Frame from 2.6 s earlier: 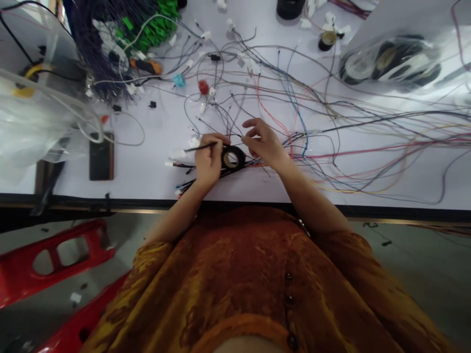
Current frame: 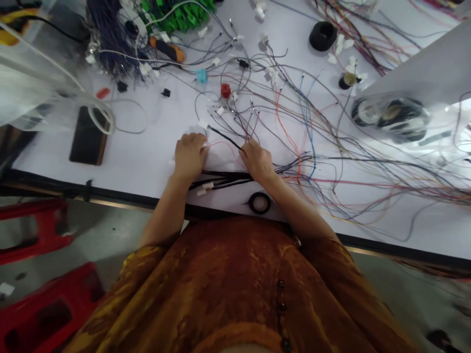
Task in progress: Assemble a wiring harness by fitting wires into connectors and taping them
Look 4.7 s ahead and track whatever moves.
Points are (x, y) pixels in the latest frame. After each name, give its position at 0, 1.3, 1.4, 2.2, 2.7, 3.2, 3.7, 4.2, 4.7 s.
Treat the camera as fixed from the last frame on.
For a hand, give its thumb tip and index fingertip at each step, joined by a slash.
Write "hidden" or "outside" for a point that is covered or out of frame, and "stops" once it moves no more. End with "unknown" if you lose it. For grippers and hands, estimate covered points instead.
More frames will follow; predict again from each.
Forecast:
wiring harness with white connectors: (243, 171) (246, 172) (247, 171) (252, 169) (254, 172) stops
left hand: (214, 148)/(205, 144) (197, 155)/(199, 153) (195, 150)/(197, 151) (192, 115)/(191, 113) (215, 134)/(215, 128) (242, 160)/(245, 159) (246, 155)/(243, 156) (241, 161)/(246, 158) (238, 159)/(244, 153)
right hand: (240, 150)/(240, 154) (193, 83)/(182, 96) (199, 103)/(194, 114) (266, 141)/(261, 140) (263, 166)/(262, 168) (262, 156)/(263, 160) (272, 161)/(273, 162) (269, 168)/(268, 170) (270, 157)/(268, 158)

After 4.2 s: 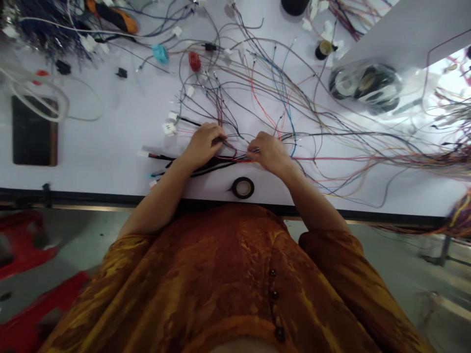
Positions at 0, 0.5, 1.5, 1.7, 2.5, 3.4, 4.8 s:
wiring harness with white connectors: (238, 158) (237, 157) (237, 157) (234, 157) (226, 153) (222, 152) (230, 156)
left hand: (220, 146)/(225, 142) (216, 144)/(223, 137) (219, 134)/(218, 138) (220, 132)/(221, 137) (170, 120)/(164, 111) (182, 107)/(191, 99) (173, 111)/(168, 108)
right hand: (251, 151)/(249, 153) (249, 139)/(248, 140) (265, 145)/(262, 147) (235, 139)/(229, 136) (204, 100)/(211, 107) (201, 116)/(206, 124) (216, 123)/(217, 131)

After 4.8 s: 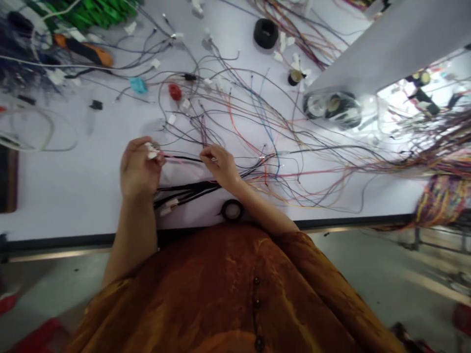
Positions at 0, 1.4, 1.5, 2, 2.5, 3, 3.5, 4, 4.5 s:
wiring harness with white connectors: (218, 182) (225, 180) (226, 179) (226, 178) (225, 179) (226, 179) (269, 176) (276, 176) (267, 181)
orange wire: (237, 132) (254, 139) (254, 139) (254, 139) (256, 138) (258, 140) (260, 148) (268, 156) (266, 147)
left hand: (155, 145)/(150, 141) (267, 172)/(267, 173) (268, 172)/(266, 173) (268, 171)/(267, 171) (271, 174)/(267, 172) (272, 173)/(269, 172) (267, 165)/(264, 158) (281, 166)/(279, 164) (275, 157)/(273, 157)
right hand: (200, 155)/(203, 159) (271, 173)/(271, 173) (271, 172)/(271, 172) (270, 172)/(270, 174) (271, 172)/(273, 174) (272, 174)/(275, 177) (281, 172)/(280, 171) (285, 160)/(287, 161) (271, 172)/(277, 173)

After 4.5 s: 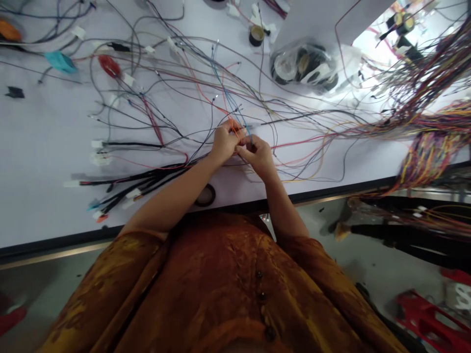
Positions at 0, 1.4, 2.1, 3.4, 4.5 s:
wiring harness with white connectors: (237, 159) (220, 154) (214, 156) (182, 167) (167, 164)
orange wire: (231, 122) (235, 119) (224, 115) (162, 162) (152, 151)
left hand: (243, 132)/(240, 132) (232, 137)/(240, 147) (193, 136)/(208, 142) (111, 133)/(110, 138) (93, 150)/(81, 136)

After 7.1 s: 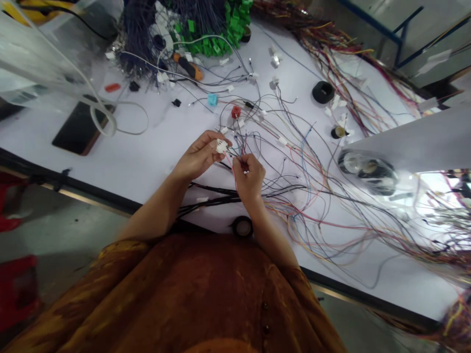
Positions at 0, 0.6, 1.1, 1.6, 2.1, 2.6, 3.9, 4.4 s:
wiring harness with white connectors: (235, 193) (236, 194) (238, 195) (239, 194) (238, 194) (237, 196) (249, 192) (246, 193)
orange wire: hidden hidden (240, 179) (239, 180) (238, 179) (235, 182) hidden (217, 185)
left hand: (220, 142)/(222, 141) (222, 143)/(225, 143) (226, 149)/(228, 148) (218, 138)/(220, 139) (221, 139)/(223, 141) (225, 145)/(227, 146) unknown
right hand: (234, 158)/(238, 166) (235, 157)/(237, 167) (236, 155)/(238, 164) (239, 157)/(238, 164) (233, 159)/(233, 167) (229, 158)/(230, 167) (292, 178)/(285, 178) (241, 163)/(235, 145)

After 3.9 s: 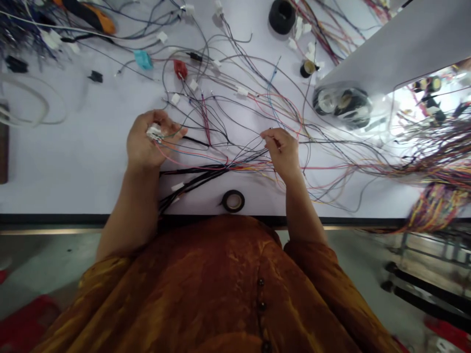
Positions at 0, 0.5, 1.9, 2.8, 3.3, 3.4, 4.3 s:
wiring harness with white connectors: (228, 164) (224, 166) (229, 165) (228, 166) (228, 166) (228, 166) (209, 169)
right hand: (268, 134)/(261, 137) (208, 134)/(192, 113) (244, 148)/(240, 153) (241, 155)/(245, 162) (256, 142)/(257, 150) (274, 141)/(267, 148) (170, 124)/(175, 130)

